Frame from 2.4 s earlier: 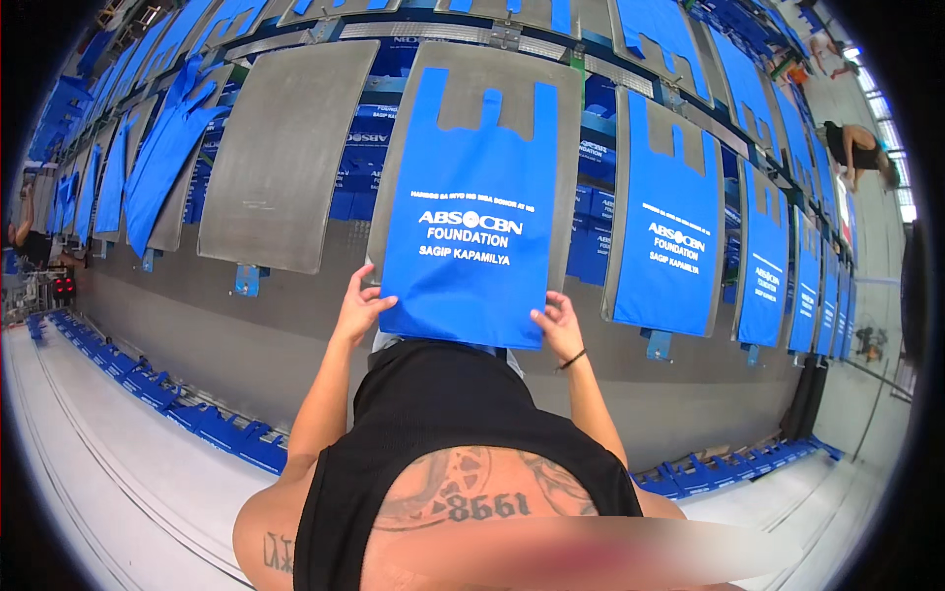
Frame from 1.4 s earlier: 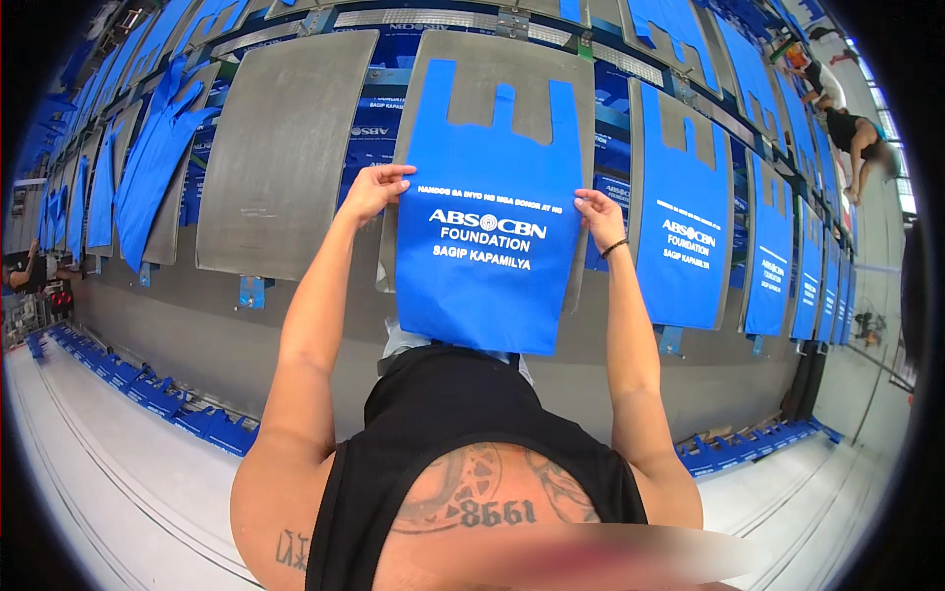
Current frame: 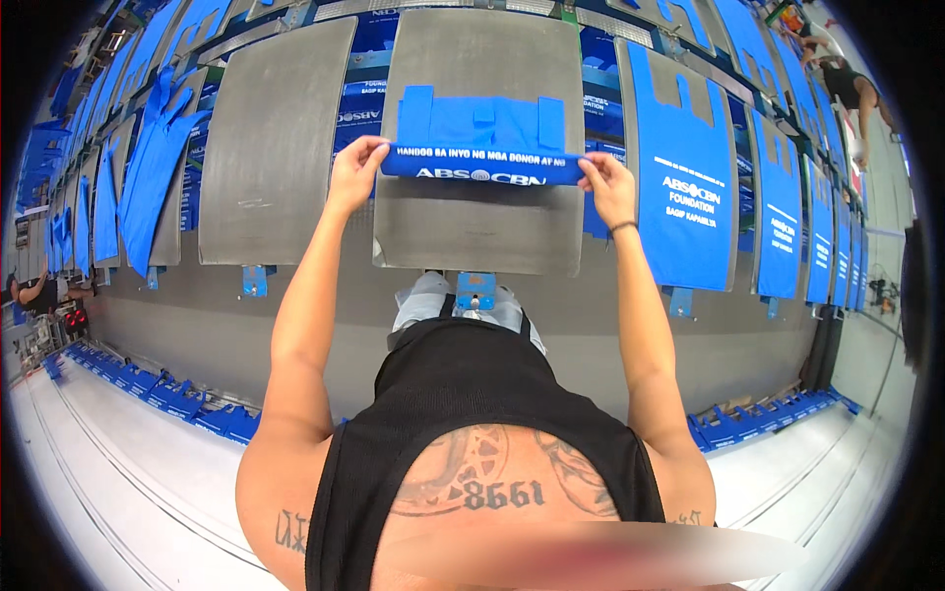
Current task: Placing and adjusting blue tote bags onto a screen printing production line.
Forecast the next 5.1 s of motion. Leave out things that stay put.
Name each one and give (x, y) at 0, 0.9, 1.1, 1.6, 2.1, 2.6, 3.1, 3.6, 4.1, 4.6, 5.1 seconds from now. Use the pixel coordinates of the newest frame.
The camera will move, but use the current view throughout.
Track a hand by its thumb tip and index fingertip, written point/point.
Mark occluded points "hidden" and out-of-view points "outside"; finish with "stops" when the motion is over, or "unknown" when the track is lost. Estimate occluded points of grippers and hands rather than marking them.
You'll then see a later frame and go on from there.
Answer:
blue printed tote bag: (481, 155) (481, 88) (481, 81) (478, 147) (465, 170) (457, 164) (460, 162) (467, 175) (397, 287) (278, 366) (262, 309)
left hand: (385, 147)/(387, 144) (365, 75)/(367, 90) (357, 31)/(369, 47) (362, 129)/(364, 140) (381, 161)/(378, 180) (384, 196)/(366, 202) (386, 213)/(373, 222) (389, 218)/(387, 219) (368, 304)/(369, 297) (304, 364)/(305, 358) (272, 323)/(273, 324)
right hand: (582, 161)/(582, 159) (614, 93)/(612, 96) (616, 62)/(616, 70) (596, 151)/(597, 150) (558, 164)/(562, 170) (557, 170)/(565, 180) (563, 193)/(577, 197) (555, 199)/(554, 204) (541, 275)/(538, 262) (348, 363)/(350, 344) (328, 291)/(329, 276)

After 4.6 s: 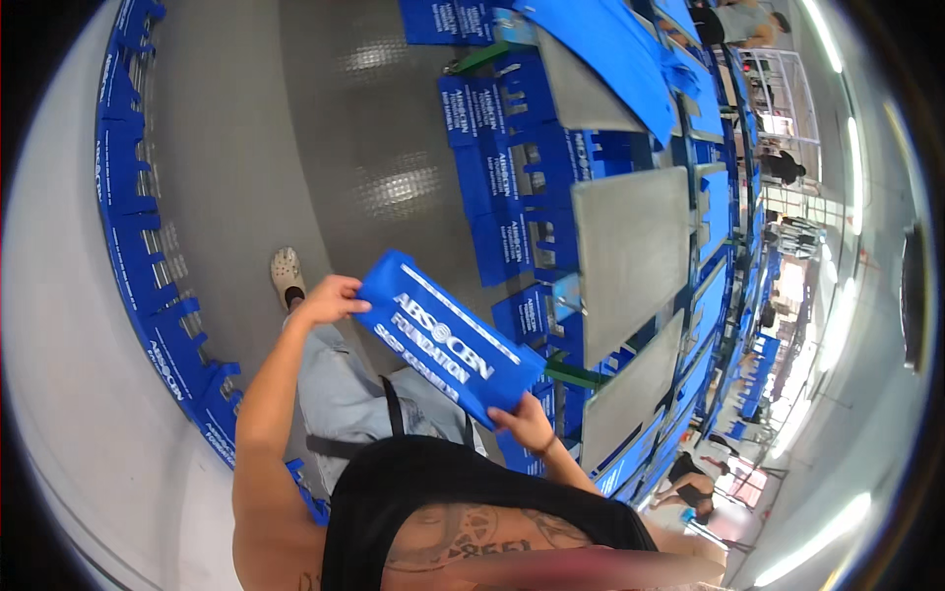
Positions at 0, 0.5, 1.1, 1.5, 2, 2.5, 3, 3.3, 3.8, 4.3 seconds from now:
blue printed tote bag: (447, 340) (375, 185) (461, 188) (469, 181) (475, 182) (482, 170) stops
left hand: (362, 306)/(363, 299) (327, 182)/(323, 182) (444, 149)/(445, 145) (456, 148)/(454, 141) (457, 166)/(446, 161) (429, 123)/(416, 120) (439, 100)/(441, 104) (440, 97)/(443, 103) (435, 104)/(434, 105) (282, 228)/(275, 225)
right hand: (485, 413)/(489, 396) (414, 266)/(423, 257) (464, 233)/(474, 232) (468, 234)/(477, 242) (475, 228)/(468, 228) (454, 230)/(451, 230) (460, 243)/(458, 243) (482, 269)/(476, 267) (488, 264)/(490, 265) (420, 347)/(419, 343)

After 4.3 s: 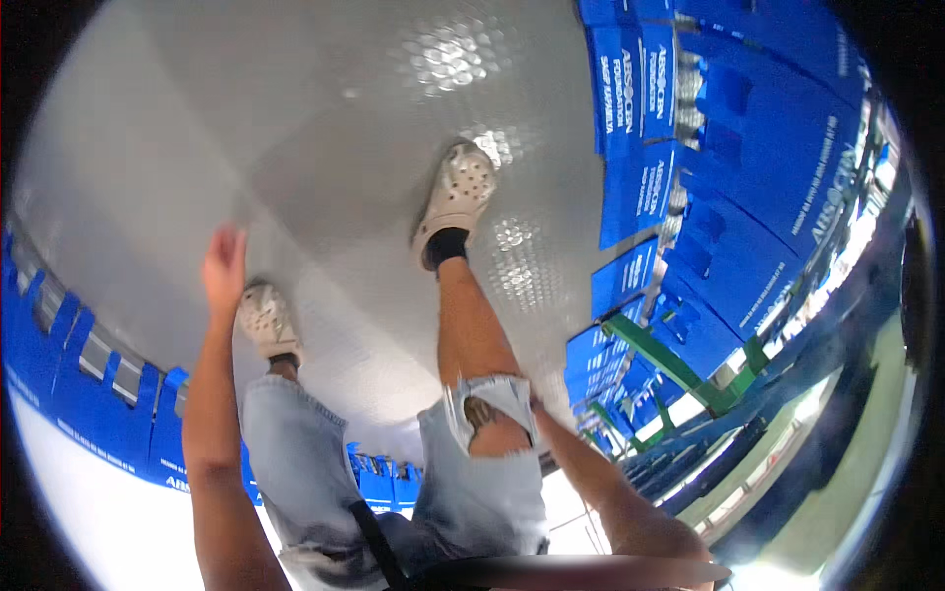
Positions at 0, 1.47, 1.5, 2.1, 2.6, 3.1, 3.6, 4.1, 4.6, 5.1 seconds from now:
blue printed tote bag: hidden (657, 501) (657, 501) (659, 493) (655, 501) (640, 477) (653, 493) (670, 525) (638, 498) (640, 484)
left hand: (237, 244)/(225, 235) (602, 518)/(615, 514) (605, 510)/(618, 507) (640, 507)/(642, 506) (629, 523)/(634, 521) (649, 471)/(663, 457) (674, 475)/(680, 467) (671, 527)/(674, 527) (655, 492)/(656, 487) (646, 482)/(646, 474)
right hand: (485, 343)/(483, 331) (570, 525)/(571, 519) (578, 523)/(580, 517) (619, 487)/(614, 481) (609, 505)/(611, 493) (634, 463)/(634, 457) (654, 478)/(659, 472) (652, 514)/(655, 514) (636, 488)/(639, 485) (630, 471)/(630, 467)

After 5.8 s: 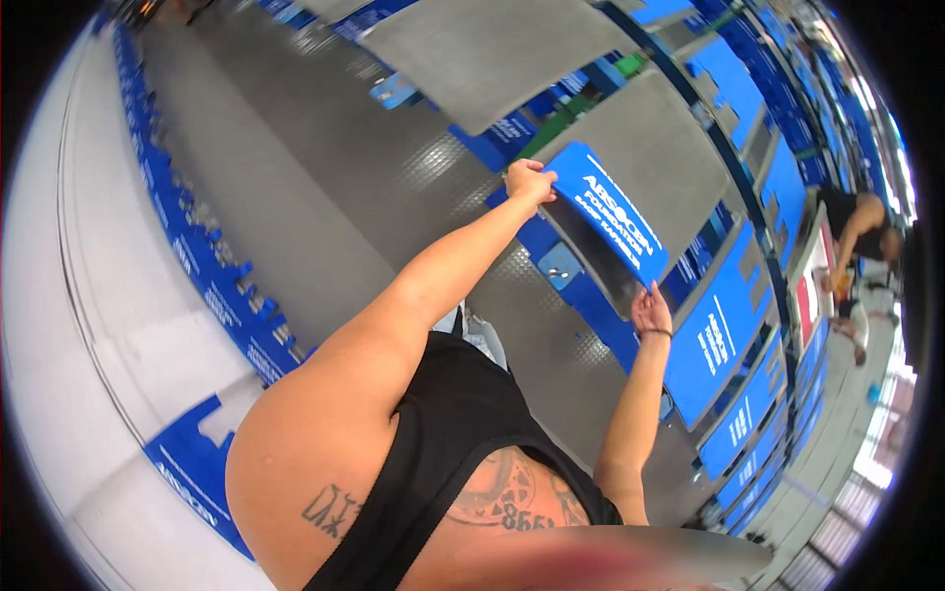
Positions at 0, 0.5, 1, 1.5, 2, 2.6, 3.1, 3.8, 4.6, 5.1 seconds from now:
blue printed tote bag: (608, 214) (366, 280) (298, 194) (401, 116) (439, 94) (449, 93) (430, 111) hidden hidden hidden
left hand: (553, 179)/(542, 170) (312, 290)/(315, 287) (260, 226)/(262, 224) (365, 112)/(366, 110) (411, 75)/(410, 72) (389, 118)/(388, 111) (324, 279)/(323, 280) (277, 271)/(275, 266) (640, 364)/(657, 361) (681, 352)/(683, 349)
right hand: (650, 286)/(645, 285) (444, 292)/(445, 288) (354, 189)/(359, 180) (431, 136)/(441, 131) (457, 119)/(462, 120) (465, 117)/(467, 120) (462, 211)/(461, 215) (458, 334)/(458, 332) (653, 431)/(650, 425) (692, 413)/(679, 413)

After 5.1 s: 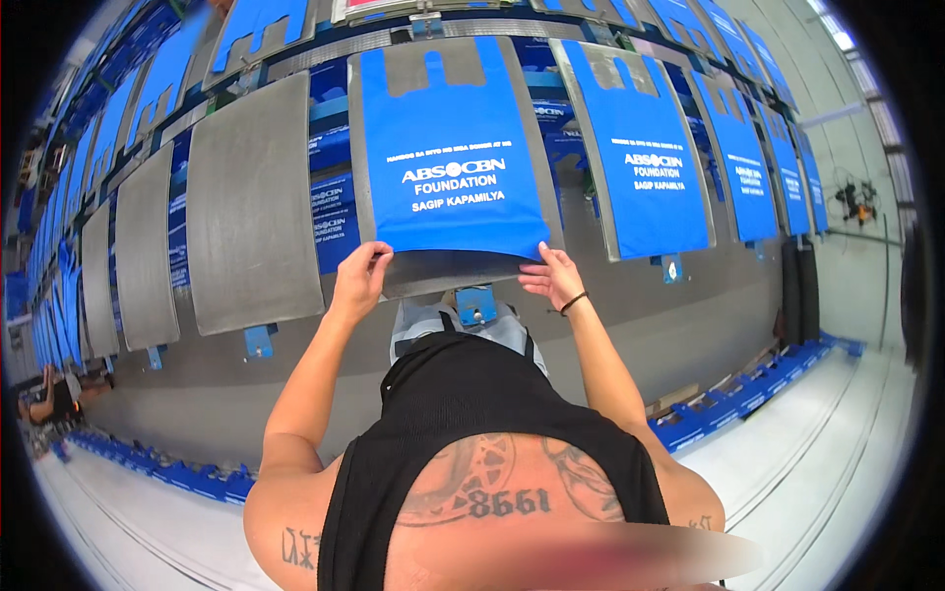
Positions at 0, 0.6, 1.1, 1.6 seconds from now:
blue printed tote bag: (453, 174) (464, 162) (463, 90) (495, 177)
left hand: (392, 257)/(391, 253) (378, 221)/(373, 217) (320, 92)/(310, 76) (383, 294)/(348, 276)
right hand: (545, 242)/(540, 255) (585, 152)/(555, 172) (599, 74)/(586, 54) (598, 255)/(596, 217)

